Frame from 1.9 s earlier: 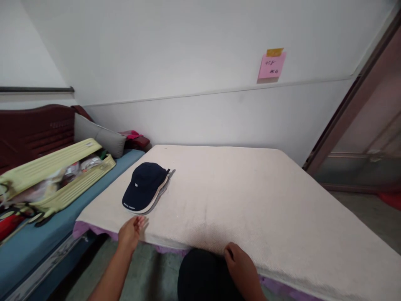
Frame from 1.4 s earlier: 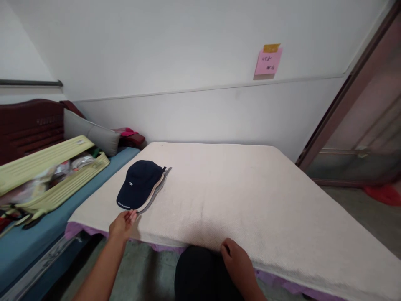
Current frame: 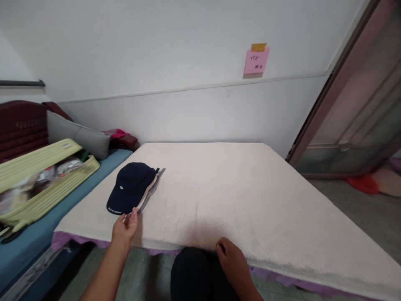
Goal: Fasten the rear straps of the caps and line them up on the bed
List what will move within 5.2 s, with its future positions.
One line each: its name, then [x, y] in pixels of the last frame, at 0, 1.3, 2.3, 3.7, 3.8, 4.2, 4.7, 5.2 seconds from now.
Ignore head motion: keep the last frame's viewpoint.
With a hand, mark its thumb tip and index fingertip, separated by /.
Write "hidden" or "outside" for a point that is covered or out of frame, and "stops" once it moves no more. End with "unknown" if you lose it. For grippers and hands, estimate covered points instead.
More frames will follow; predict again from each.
navy baseball cap: [132, 186] [131, 170] [239, 199] [231, 239] [230, 242] [226, 241] [222, 241] [223, 240]
left hand: [123, 210]/[128, 209] [124, 186]/[123, 184] [224, 231]/[225, 216] [209, 228]/[211, 220] [209, 230]/[212, 221] [209, 217]/[214, 218] [211, 222]/[216, 217] [214, 215]/[217, 215]
right hand: [220, 244]/[220, 252] [220, 244]/[221, 252] [259, 185]/[251, 183] [235, 223]/[229, 224] [232, 231]/[227, 230] [227, 232]/[228, 234] [228, 203]/[222, 208] [234, 204]/[233, 205]

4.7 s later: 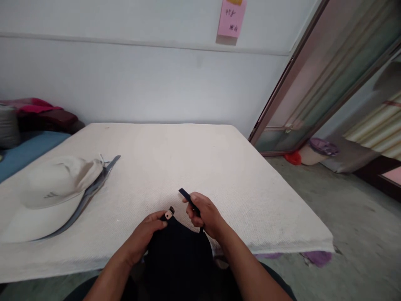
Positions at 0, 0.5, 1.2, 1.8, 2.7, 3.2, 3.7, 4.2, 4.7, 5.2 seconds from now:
navy baseball cap: [179, 258] [180, 256] [176, 259] [174, 258] [174, 260] [171, 266] stops
left hand: [170, 224]/[178, 214] [175, 213]/[179, 212] [173, 215]/[177, 216] [171, 216]/[171, 217] [170, 218]/[173, 219] [159, 218]/[163, 223] [170, 223]/[173, 224] [169, 224]/[172, 223] [165, 225]/[168, 225] [164, 228]/[166, 224]
right hand: [192, 195]/[185, 202] [199, 195]/[198, 197] [186, 196]/[185, 206] [172, 213]/[177, 216] [177, 206]/[182, 208] [185, 217]/[183, 223] [181, 220]/[183, 223] [180, 215]/[183, 219] [179, 214]/[181, 219] [177, 219]/[180, 220]

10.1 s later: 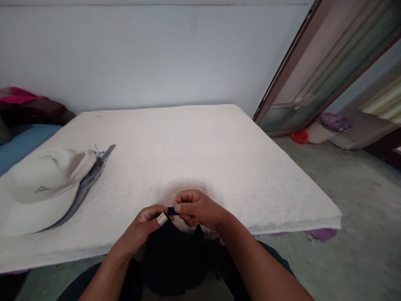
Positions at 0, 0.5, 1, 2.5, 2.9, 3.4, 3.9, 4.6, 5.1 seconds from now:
left hand: [165, 218]/[169, 212] [166, 217]/[170, 212] [165, 215]/[169, 212] [166, 216]/[170, 212] [164, 217]/[168, 212] [165, 216]/[170, 212] [166, 215]/[170, 211] [167, 214]/[170, 211] [167, 208]/[171, 211]

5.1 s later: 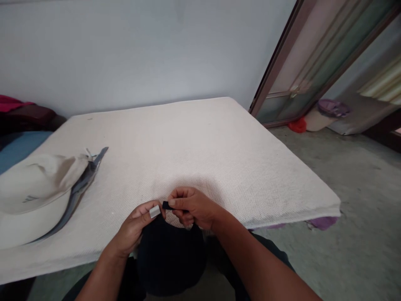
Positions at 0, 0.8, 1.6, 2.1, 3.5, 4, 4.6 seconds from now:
left hand: [159, 210]/[164, 212] [159, 212]/[163, 208] [158, 213]/[163, 208] [157, 214]/[163, 207] [165, 213]/[165, 209] [169, 221]/[172, 209] [166, 213]/[170, 207]
right hand: [168, 203]/[173, 206] [166, 207]/[170, 208] [166, 212]/[170, 214] [168, 210]/[159, 210] [171, 212]/[157, 208] [171, 215]/[160, 210] [170, 214]/[161, 207]

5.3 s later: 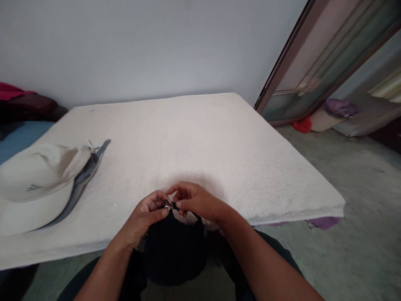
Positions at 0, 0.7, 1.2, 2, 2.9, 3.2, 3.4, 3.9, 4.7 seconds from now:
left hand: [171, 210]/[169, 203] [169, 207]/[169, 205] [164, 200]/[165, 206] [166, 202]/[166, 208] [165, 207]/[167, 208] [169, 207]/[164, 209] [169, 207]/[162, 210] [166, 206]/[168, 207] [173, 207]/[165, 211]
right hand: [178, 206]/[168, 195] [175, 208]/[169, 199] [179, 207]/[179, 208] [178, 208]/[182, 211] [179, 206]/[181, 208] [179, 207]/[179, 208] [177, 206]/[180, 209] [175, 208]/[177, 209] [170, 211]/[174, 207]

